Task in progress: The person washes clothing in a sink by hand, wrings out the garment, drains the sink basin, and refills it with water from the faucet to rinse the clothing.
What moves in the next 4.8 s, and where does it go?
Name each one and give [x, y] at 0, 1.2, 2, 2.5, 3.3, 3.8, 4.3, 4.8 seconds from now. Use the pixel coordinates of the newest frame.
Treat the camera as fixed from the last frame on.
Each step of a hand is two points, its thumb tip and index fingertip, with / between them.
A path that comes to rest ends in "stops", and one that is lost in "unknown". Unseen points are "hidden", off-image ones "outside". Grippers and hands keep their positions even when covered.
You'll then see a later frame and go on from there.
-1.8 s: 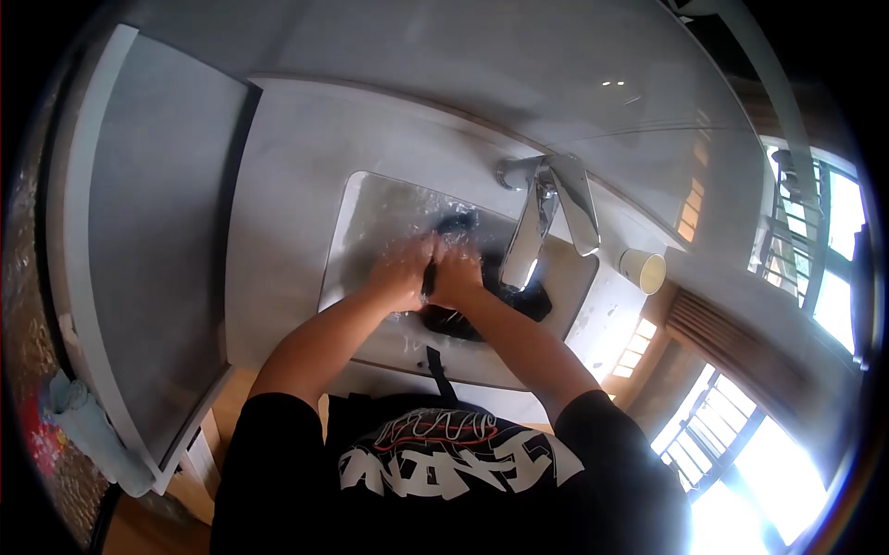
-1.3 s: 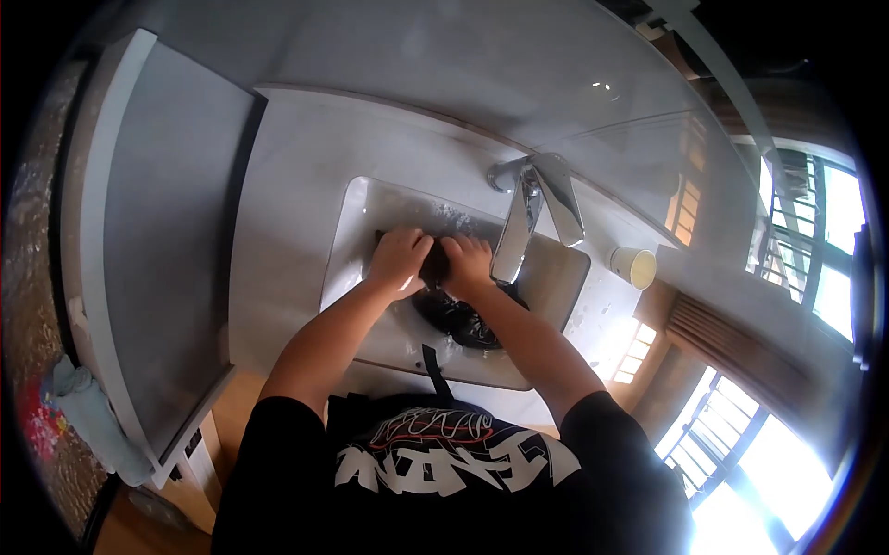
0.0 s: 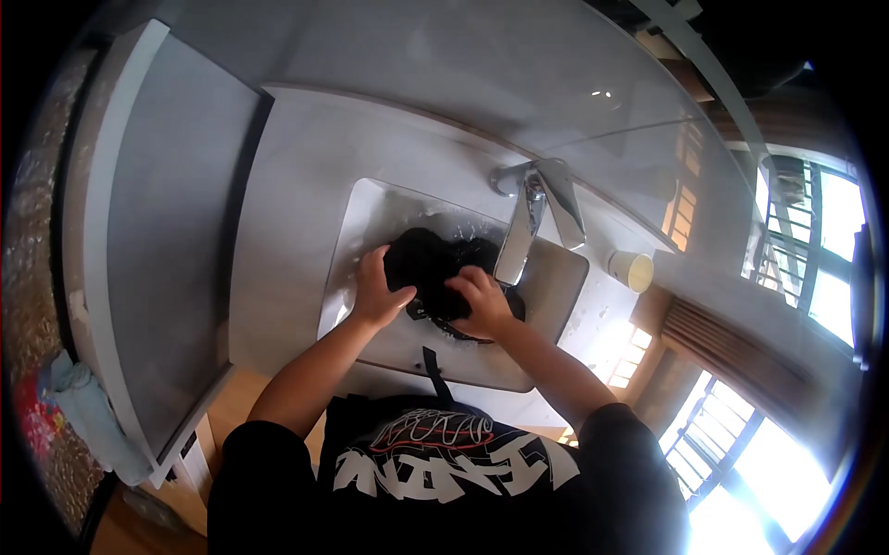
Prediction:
wet black garment: [428, 269] [420, 274] [430, 252] [433, 244] [462, 320] [601, 362] [518, 357] [535, 437]
left hand: [412, 290]/[386, 246] [413, 293]/[422, 236] [432, 290]/[402, 224] [412, 242]/[415, 234] [462, 351]/[442, 289] [506, 325]/[497, 317] [541, 396]/[576, 368] [564, 458]/[617, 423]
right hand: [448, 319]/[452, 272] [418, 294]/[427, 240] [440, 289]/[457, 244] [436, 264]/[451, 243] [488, 365]/[490, 332] [613, 539]/[638, 490] [543, 373]/[563, 340] [556, 410]/[582, 377]

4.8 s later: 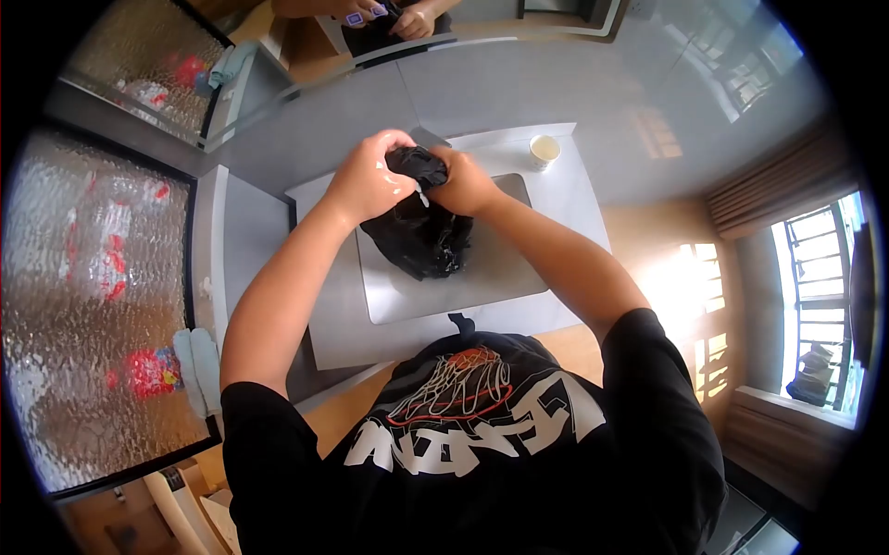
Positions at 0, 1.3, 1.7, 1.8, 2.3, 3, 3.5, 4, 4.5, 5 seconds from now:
wet black garment: [415, 201] [384, 135] [430, 182] [435, 187] [400, 186] [441, 241] [426, 222] [436, 230] [438, 206] [440, 231]
left hand: [404, 180]/[412, 150] [413, 179]/[394, 157] [415, 177]/[410, 154] [417, 182]/[423, 156] [421, 215]/[403, 163] [417, 221]/[417, 201] [421, 250]/[428, 216] [416, 231]/[417, 212] [411, 212]/[406, 211] [388, 197]/[398, 196]
right hand: [423, 187]/[423, 167] [382, 108]/[379, 85] [484, 206]/[478, 150] [448, 221]/[442, 141] [409, 203]/[405, 163] [457, 223]/[419, 238] [455, 228]/[444, 213] [458, 213]/[442, 200] [448, 178]/[438, 162] [484, 250]/[484, 228]

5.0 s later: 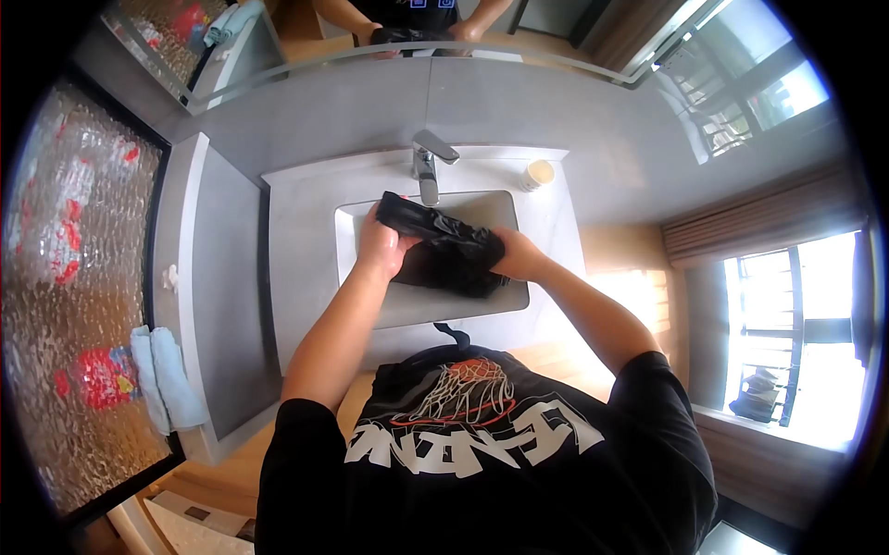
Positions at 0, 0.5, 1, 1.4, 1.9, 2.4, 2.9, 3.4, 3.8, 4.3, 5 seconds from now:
wet black garment: [444, 243] [465, 232] [517, 241] [489, 253] [466, 258] [466, 274] [468, 267] [451, 238] [467, 223] [414, 153] [440, 154]
left hand: [397, 200]/[407, 200] [435, 199]/[432, 184] [431, 260]/[418, 265] [432, 247]/[429, 239] [432, 265]/[442, 264] [432, 241]/[429, 231] [428, 238]/[432, 204] [457, 226]/[456, 207] [495, 230]/[477, 201] [445, 73]/[430, 28] [392, 236]/[364, 177]
right hand: [484, 266]/[484, 244] [489, 242]/[472, 228] [532, 229]/[503, 213] [506, 254]/[497, 216] [468, 263]/[467, 243] [497, 302]/[481, 289] [510, 268]/[508, 275] [469, 282]/[482, 273] [450, 275]/[462, 225] [457, 233]/[460, 218] [433, 102]/[427, 85]

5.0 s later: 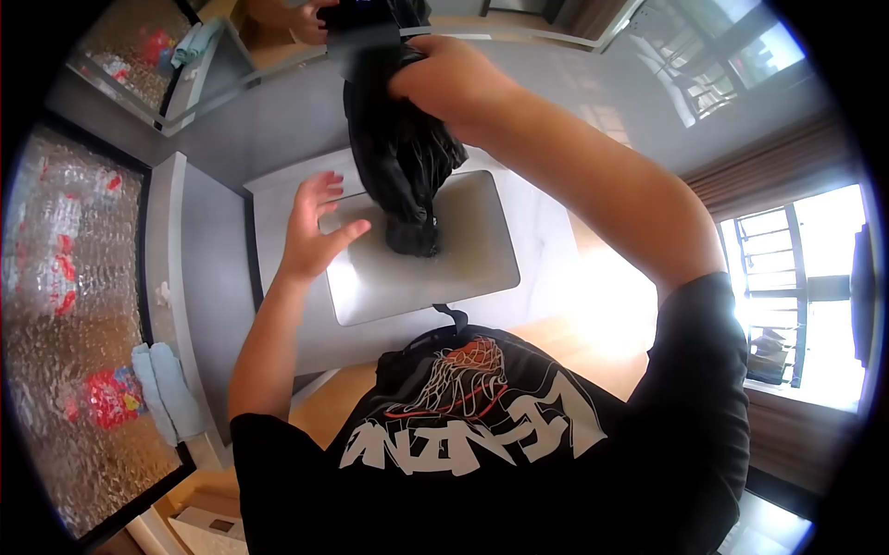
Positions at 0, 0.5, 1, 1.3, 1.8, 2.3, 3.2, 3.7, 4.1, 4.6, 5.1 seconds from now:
wet black garment: [396, 139] [379, 125] [452, 177] [464, 224] [424, 222] [419, 211] [429, 247] [418, 231] [421, 221] [442, 257] [419, 220]
left hand: [364, 226]/[332, 173] [439, 159]/[425, 138] [407, 186]/[389, 160] [420, 192]/[413, 167] [405, 244]/[408, 223] [428, 239]/[429, 209] [406, 234]/[413, 220] [428, 254]/[426, 246] [444, 234]/[433, 230] [421, 278]/[437, 242] [422, 238]/[422, 221]
right hand: [381, 90]/[376, 74] [354, 70]/[325, 62] [598, 178]/[516, 155] [440, 212]/[399, 245] [456, 225]/[449, 216] [438, 215]/[429, 198] [448, 284]/[442, 279] [434, 220]/[424, 209] [441, 228]/[434, 208] [444, 215]/[409, 265] [441, 232]/[436, 222]

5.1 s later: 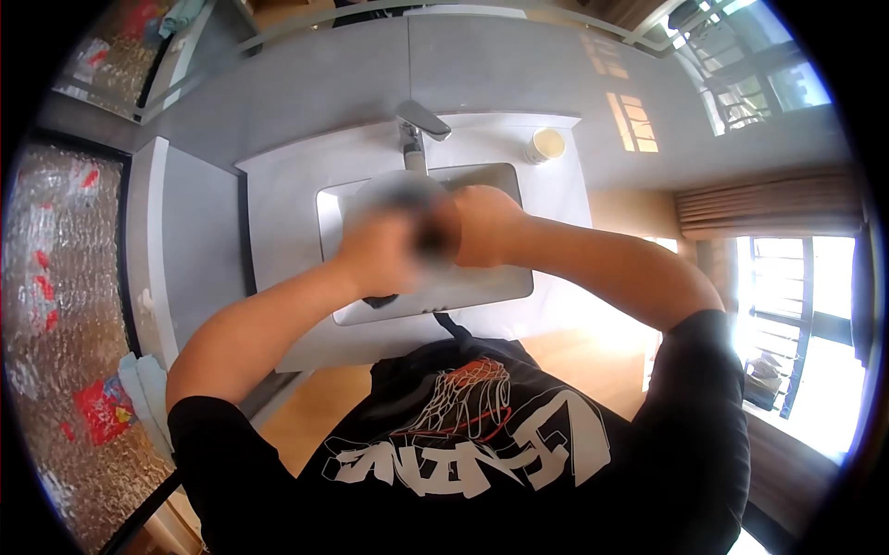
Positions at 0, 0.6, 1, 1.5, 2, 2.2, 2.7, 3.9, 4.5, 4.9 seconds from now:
wet black garment: [431, 236] [439, 245] [436, 231] [433, 228] [402, 166] [389, 192] [377, 204] [430, 248] [409, 222] [402, 204]
left hand: [433, 261]/[434, 239] [439, 252]/[453, 242] [439, 248]/[435, 239] [425, 210]/[449, 231] [422, 200]/[450, 185] [382, 153]/[392, 135] [369, 162]/[372, 167] [363, 240]/[362, 234] [393, 290]/[422, 268] [393, 254]/[389, 232]
right hand: [455, 250]/[451, 238] [444, 200]/[444, 186] [436, 194]/[436, 182] [438, 180]/[436, 167] [438, 184]/[394, 174] [454, 258]/[390, 251] [404, 258]/[402, 233] [450, 287]/[436, 281] [426, 201]/[431, 181] [423, 227]/[437, 195]

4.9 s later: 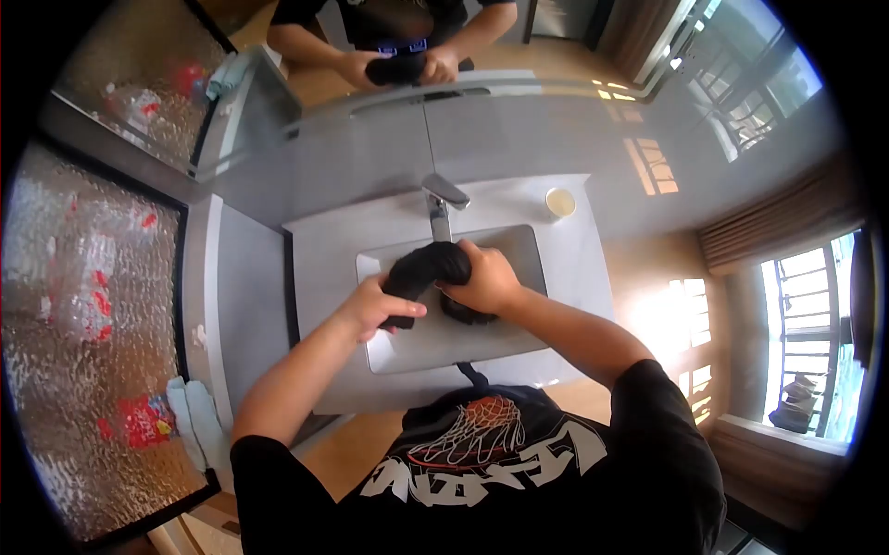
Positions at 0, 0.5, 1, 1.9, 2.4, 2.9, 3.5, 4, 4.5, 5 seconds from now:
wet black garment: [426, 268] [451, 292] [424, 289] [413, 240] [464, 195] [530, 325] [524, 342] [487, 278] [474, 290] [475, 294]
left hand: [418, 310]/[416, 292] [419, 278]/[445, 253] [421, 327]/[436, 288] [416, 263]/[379, 219] [468, 257]/[453, 234] [481, 305]/[478, 282] [479, 317]/[494, 306] [473, 304]/[477, 290] [468, 327]/[478, 318] [469, 321]/[493, 306]
right hand: [445, 287]/[457, 259] [464, 303]/[407, 301] [434, 299]/[425, 284] [434, 264]/[434, 227] [409, 269]/[417, 229] [572, 292]/[510, 305] [521, 376]/[499, 360] [501, 266]/[490, 261] [486, 265]/[482, 264] [479, 252]/[471, 247]

